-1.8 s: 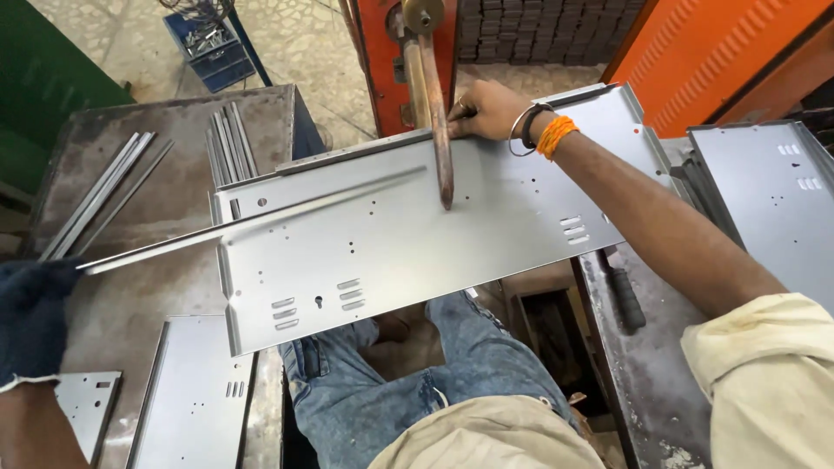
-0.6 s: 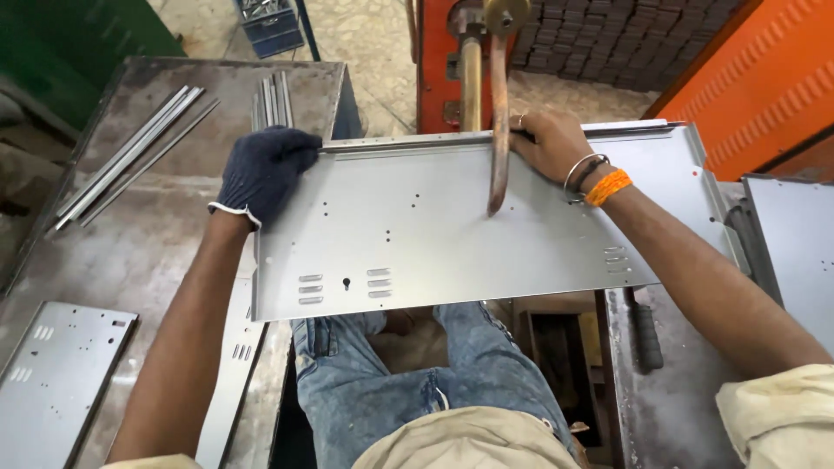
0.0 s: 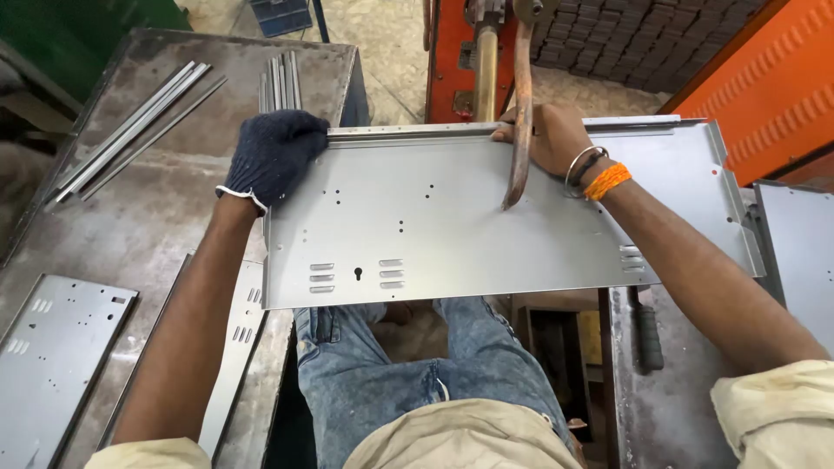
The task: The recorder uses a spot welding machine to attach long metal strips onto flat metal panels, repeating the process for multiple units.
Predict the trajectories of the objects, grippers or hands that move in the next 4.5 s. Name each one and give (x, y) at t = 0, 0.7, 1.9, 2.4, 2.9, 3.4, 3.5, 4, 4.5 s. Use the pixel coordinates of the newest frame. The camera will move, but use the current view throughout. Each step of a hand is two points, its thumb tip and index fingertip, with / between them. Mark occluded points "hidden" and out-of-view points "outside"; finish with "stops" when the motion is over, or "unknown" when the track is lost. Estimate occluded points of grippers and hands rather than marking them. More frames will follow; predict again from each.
grey vented metal panel: (498, 212) (499, 213) (494, 236) (503, 276) (578, 278) (587, 283) (599, 281) (662, 295) (556, 272)
long metal guide bar: (495, 128) (497, 128) (501, 140) (522, 186) (585, 185) (594, 192) (607, 188) (658, 205) (578, 182)
thin metal strip: (493, 138) (493, 139) (499, 147) (520, 194) (583, 193) (593, 198) (605, 195) (657, 212) (576, 189)
left hand: (322, 139)/(324, 128) (321, 138)/(327, 123) (342, 152)/(327, 139) (344, 191)/(338, 179) (413, 188)/(410, 180) (429, 190)/(424, 185) (441, 181)/(438, 171) (462, 156)/(481, 124) (418, 180)/(413, 171)
right hand: (495, 137)/(511, 127) (493, 135)/(495, 122) (540, 146)/(555, 151) (552, 192)/(565, 191) (594, 196)/(629, 197) (609, 205)/(645, 204) (616, 200)/(655, 201) (666, 211)/(710, 213) (595, 193)/(619, 180)

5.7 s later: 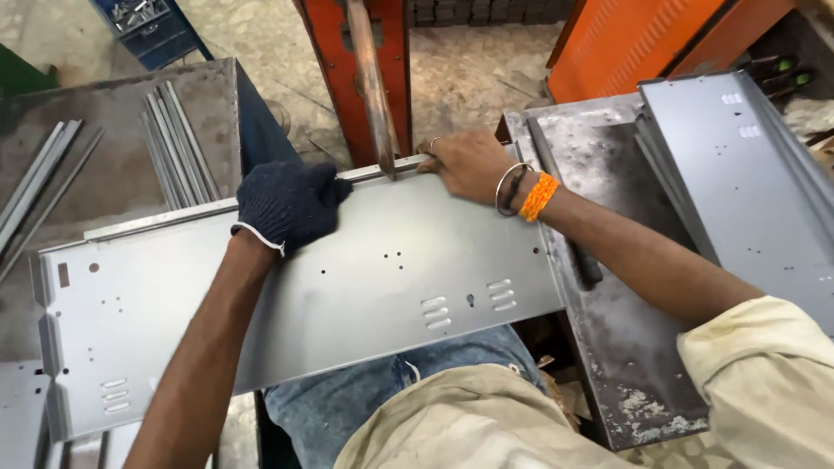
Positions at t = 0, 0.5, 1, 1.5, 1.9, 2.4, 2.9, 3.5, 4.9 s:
grey vented metal panel: (306, 300) (280, 289) (199, 326) (256, 342) (311, 361) (288, 367) (278, 377) (163, 450) hidden
grey vented metal panel: (749, 195) (749, 195) (749, 195) (749, 195) (749, 195) (749, 195) (749, 195) hidden (777, 198)
long metal guide bar: (280, 198) (285, 204) (223, 223) (256, 239) (306, 283) (311, 284) (326, 277) (418, 265) (698, 233)
thin metal strip: (280, 206) (285, 210) (224, 231) (257, 245) (307, 289) (313, 291) (316, 290) hidden hidden
left hand: (349, 188)/(328, 191) (363, 187)/(339, 193) (293, 210)/(262, 219) (313, 233)/(289, 236) (362, 266)/(341, 270) (369, 282)/(343, 274) (364, 282)/(341, 274) (85, 428)/(85, 431) (556, 239)/(560, 247)
right hand: (423, 165)/(440, 160) (430, 165)/(429, 154) (453, 171)/(433, 150) (466, 175)/(440, 148) (431, 259)/(426, 225) (434, 228)/(431, 225) (426, 248)/(428, 234) (482, 291)/(492, 287) (680, 226)/(697, 216)

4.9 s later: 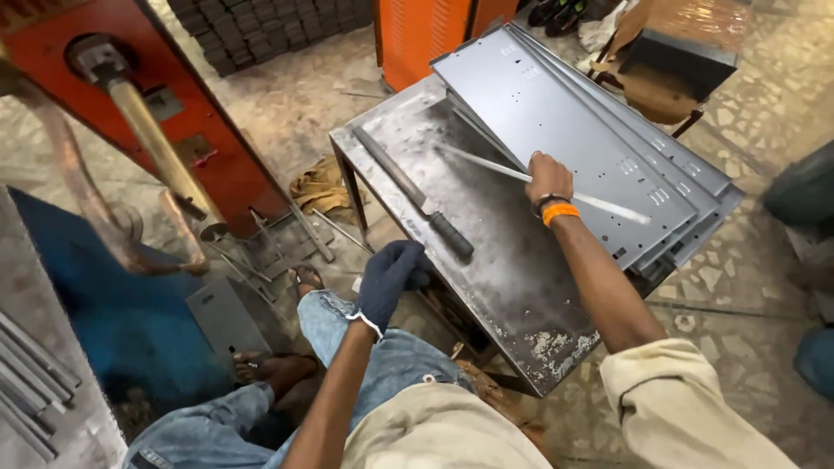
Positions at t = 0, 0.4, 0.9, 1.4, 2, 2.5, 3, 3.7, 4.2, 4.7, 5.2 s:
grey vented metal panel: (563, 141) (532, 159) (441, 209) (260, 245) (193, 292) (163, 313) (168, 320) (176, 321) (169, 321) (172, 320) (183, 315)
long metal guide bar: (541, 182) (505, 159) (529, 161) (343, 106) (296, 148) (249, 190) (171, 197) (239, 185) (243, 188) (240, 187) (237, 183)
left hand: (411, 248)/(421, 252) (499, 241)/(492, 228) (426, 259)/(420, 226) (313, 343)/(286, 303) (223, 395)/(203, 363) (98, 395)/(4, 322) outside (109, 431)/(80, 415) (136, 376)/(117, 364) (138, 396)/(106, 414) (69, 440)/(60, 449)
right hand: (525, 182)/(534, 168) (503, 171)/(510, 161) (530, 173)/(534, 173) (378, 201)/(375, 207) (368, 189)/(364, 199) (253, 188)/(256, 177) (199, 175)/(221, 163) (260, 193)/(290, 183) (269, 194)/(290, 186) (263, 192)/(279, 179) (254, 189)/(282, 181)

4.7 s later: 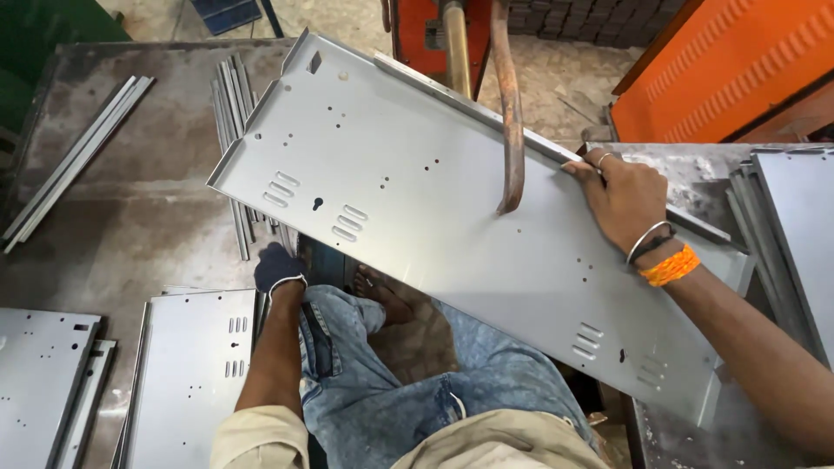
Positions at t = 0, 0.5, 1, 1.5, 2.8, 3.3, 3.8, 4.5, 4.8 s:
grey vented metal panel: (480, 232) (491, 230) (490, 219) (503, 232) (506, 218) (504, 220) (498, 222) (518, 277) (537, 269)
long metal guide bar: (547, 147) (550, 143) (516, 124) (504, 128) (503, 128) (508, 129) (501, 129) (524, 177) (547, 166)
thin metal strip: hidden (239, 218) (236, 189) (476, 175) (501, 136) (506, 138) (501, 136) (523, 185) (545, 174)
left hand: (303, 250)/(276, 248) (246, 250)/(236, 252) (68, 292)/(79, 285) (340, 192)/(321, 188) (311, 159)/(309, 147) (325, 155)/(323, 131) (318, 153)/(319, 147) (329, 217)/(334, 202) (351, 203)/(358, 187)
right hand: (570, 164)/(583, 159) (567, 157)/(585, 163) (545, 126)/(554, 123) (527, 119)/(540, 115) (537, 129)/(529, 114) (538, 128)/(530, 117) (530, 129)/(551, 125) (551, 176)/(573, 181) (571, 179)/(591, 171)

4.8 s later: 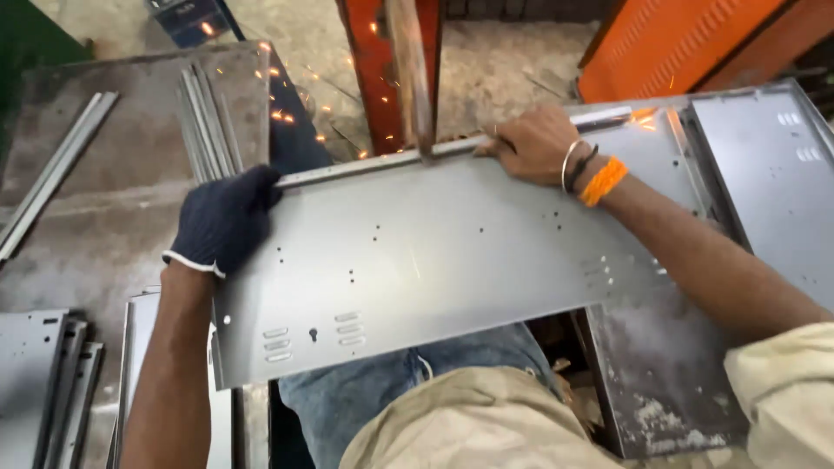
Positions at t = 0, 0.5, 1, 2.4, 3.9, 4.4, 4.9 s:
grey vented metal panel: (459, 245) (519, 242) (548, 235) (376, 266) (263, 305) (258, 311) (296, 316)
long metal guide bar: (453, 147) (504, 149) (530, 143) (377, 171) (250, 212) (248, 214) (269, 222)
thin metal strip: (453, 155) (504, 157) (530, 151) (376, 178) (250, 220) (248, 222) (269, 230)
left hand: (273, 203)/(278, 188) (337, 191)/(338, 183) (369, 170)/(369, 153) (259, 199)/(247, 176) (316, 205)/(281, 210) (313, 213)/(275, 219) (324, 222)/(285, 233)
right hand: (479, 156)/(500, 147) (514, 156)/(533, 145) (541, 146)/(565, 134) (459, 160)/(480, 161) (467, 169)/(429, 147) (472, 173)/(436, 149) (455, 165)/(433, 139)

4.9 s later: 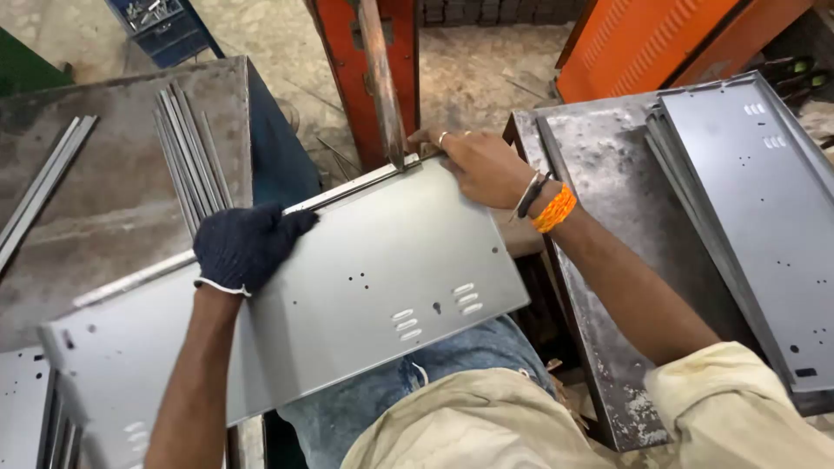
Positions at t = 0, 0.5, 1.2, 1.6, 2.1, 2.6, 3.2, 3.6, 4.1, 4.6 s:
grey vented metal panel: (287, 319) (337, 368) (368, 399) (282, 434) (122, 464) (290, 355) stops
grey vented metal panel: (756, 215) (756, 215) (756, 215) (756, 215) (756, 215) (756, 215) (789, 229) (779, 236) (679, 246) (525, 202)
long metal guide bar: (258, 225) (300, 270) (340, 302) (511, 254) (349, 284) (378, 321) (695, 228) (753, 284) (676, 229) (635, 134)
thin metal strip: (258, 233) (300, 276) (341, 309) hidden hidden hidden hidden hidden hidden hidden
left hand: (315, 223)/(276, 235) (356, 265)/(320, 275) (397, 309)/(372, 290) (357, 306)/(345, 298) (93, 425)/(89, 421) (286, 308)/(302, 301) (538, 286)/(544, 278) (554, 291)/(557, 287) (613, 286)/(614, 253) (435, 279)/(422, 242)
right hand: (445, 163)/(423, 138) (470, 217)/(448, 194) (434, 278)/(421, 261) (550, 255)/(548, 239) (437, 307)/(436, 301) (437, 332)/(444, 321) (694, 243)/(707, 245) (698, 256)/(704, 246) (664, 231)/(662, 230) (558, 197)/(553, 179)

